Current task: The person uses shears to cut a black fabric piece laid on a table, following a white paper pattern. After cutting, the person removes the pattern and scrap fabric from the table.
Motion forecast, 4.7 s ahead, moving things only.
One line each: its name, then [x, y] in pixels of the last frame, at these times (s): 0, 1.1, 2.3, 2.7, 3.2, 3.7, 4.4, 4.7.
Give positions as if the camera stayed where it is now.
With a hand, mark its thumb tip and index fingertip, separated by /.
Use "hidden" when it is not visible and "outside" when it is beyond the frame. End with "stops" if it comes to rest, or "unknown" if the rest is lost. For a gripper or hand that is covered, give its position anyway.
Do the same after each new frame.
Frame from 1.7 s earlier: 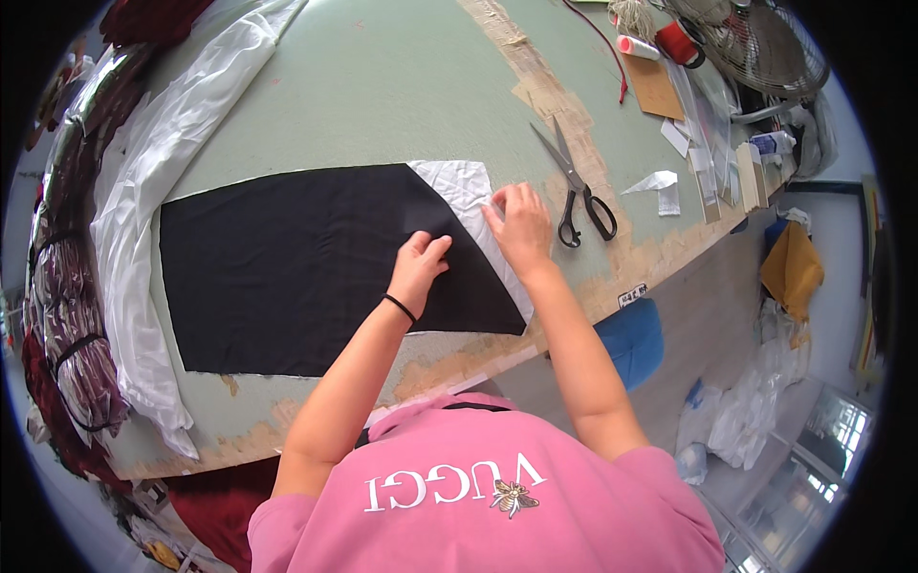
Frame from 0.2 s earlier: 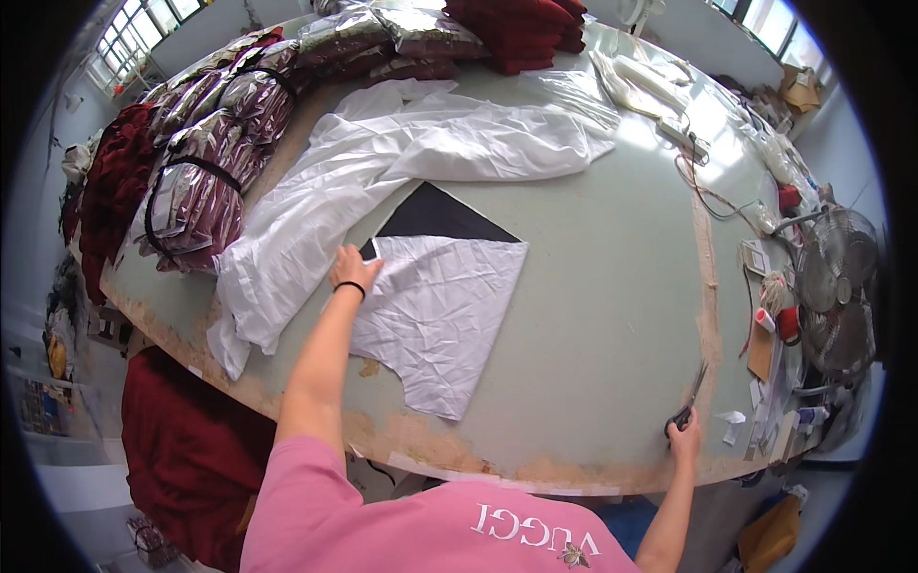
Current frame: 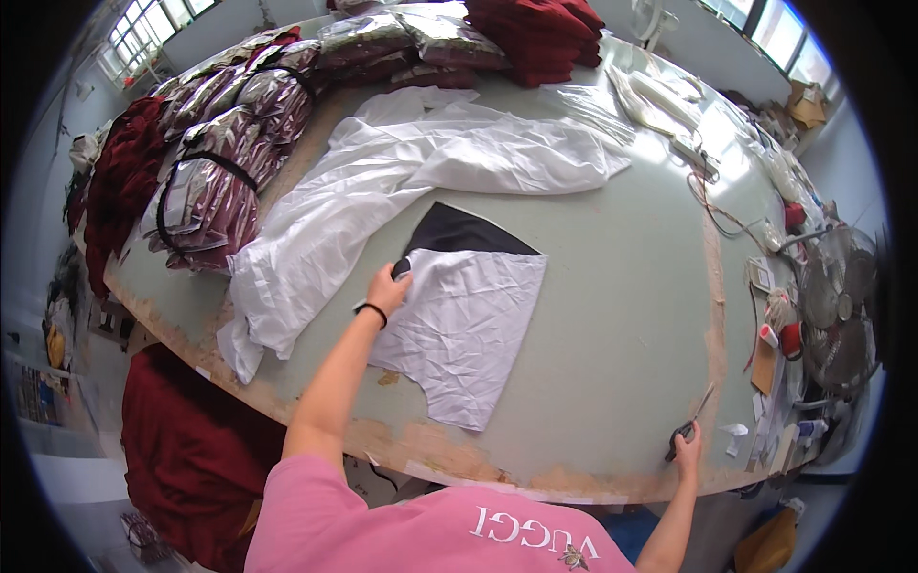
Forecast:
black-handled tailor's shears: [690, 423] [537, 191] [355, 523] [282, 543] [606, 507] [758, 458] [764, 470] [764, 470]
large white scrap fabric: [387, 169] [476, 291] [376, 473] outside [319, 521] [381, 492] [491, 426] [561, 458]
black and white cut fabric pieces: [459, 308] [338, 423] hidden hidden hidden hidden hidden hidden
left hand: [413, 277]/[402, 275] [361, 433]/[366, 415] [358, 534]/[357, 506] outside [363, 535]/[359, 514] [516, 511]/[505, 489] [608, 513]/[604, 491] [577, 566]/[588, 547]
right hand: [678, 439]/[695, 422] [534, 237]/[550, 199] [394, 497]/[360, 454] [332, 538]/[303, 508] [574, 483]/[594, 455] [735, 441]/[750, 438] [684, 478]/[696, 454] outside/[608, 562]

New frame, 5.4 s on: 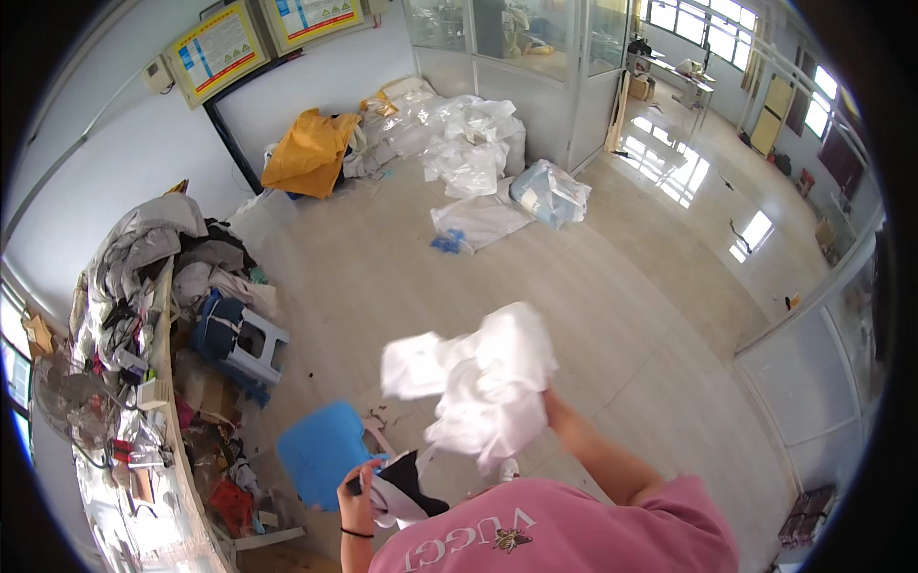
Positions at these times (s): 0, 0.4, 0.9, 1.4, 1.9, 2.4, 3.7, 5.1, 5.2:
large white scrap fabric: [480, 380] [610, 324] [669, 333] [682, 276] [711, 227] [732, 222] hidden hidden hidden
black and white cut fabric pieces: [399, 487] [434, 377] [498, 253] [576, 215] [604, 172] [661, 155] [678, 119] [660, 107] [664, 110]
left hand: [367, 467]/[374, 465] [396, 344]/[405, 348] [505, 225]/[510, 235] [569, 189]/[572, 198] [610, 159]/[613, 166] [655, 142]/[656, 149] [673, 110]/[675, 114] [653, 102]/[654, 105] [658, 106]/[658, 109]
right hand: [532, 367]/[509, 365] [644, 326]/[632, 316] [699, 342]/[695, 337] [705, 285]/[696, 278] [733, 234]/[725, 229] [747, 223]/[741, 220] unknown

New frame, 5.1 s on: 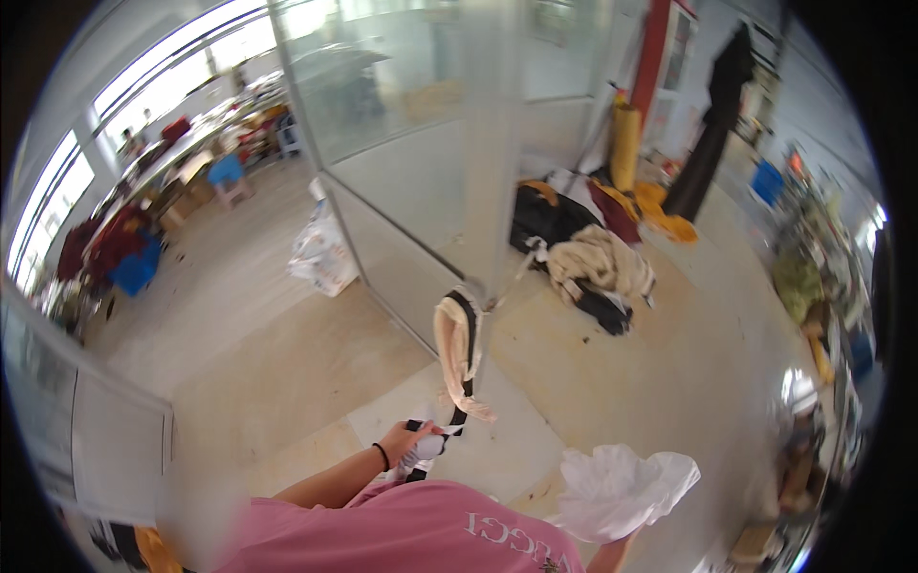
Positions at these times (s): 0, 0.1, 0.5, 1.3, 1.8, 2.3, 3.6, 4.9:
large white scrap fabric: hidden hidden [438, 422] [308, 299] [261, 259] [271, 220] [305, 192] [404, 82]
black and white cut fabric pieces: [422, 448] [403, 454] [334, 464] [238, 373] [204, 336] [201, 236] hidden [304, 134]
left hand: [432, 422]/[439, 434] [405, 427]/[415, 437] [307, 442]/[322, 446] [215, 358]/[225, 358] [179, 329]/[186, 329] [184, 230]/[190, 230] unknown

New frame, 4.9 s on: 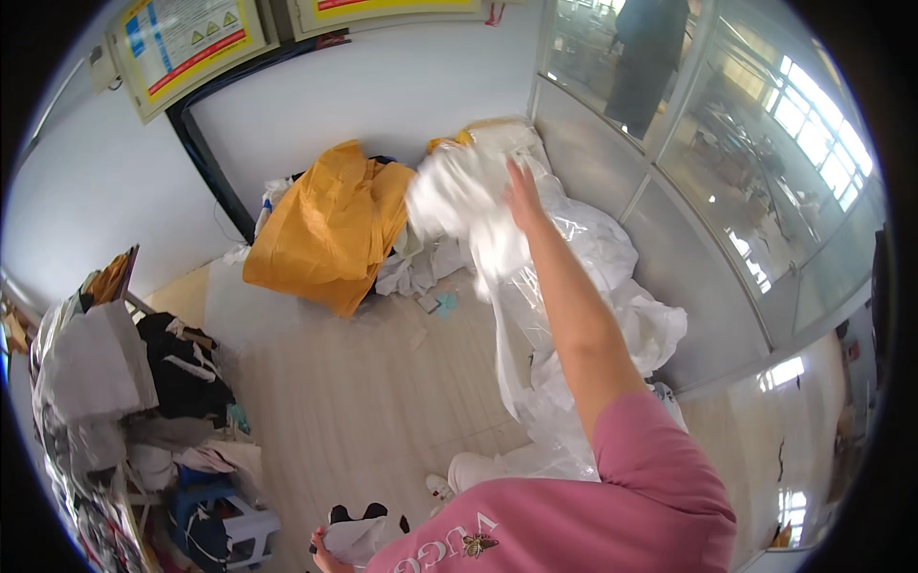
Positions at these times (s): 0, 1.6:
black and white cut fabric pieces: [359, 534] outside
left hand: [308, 532]/[320, 528] outside
right hand: [502, 171]/[517, 174] outside

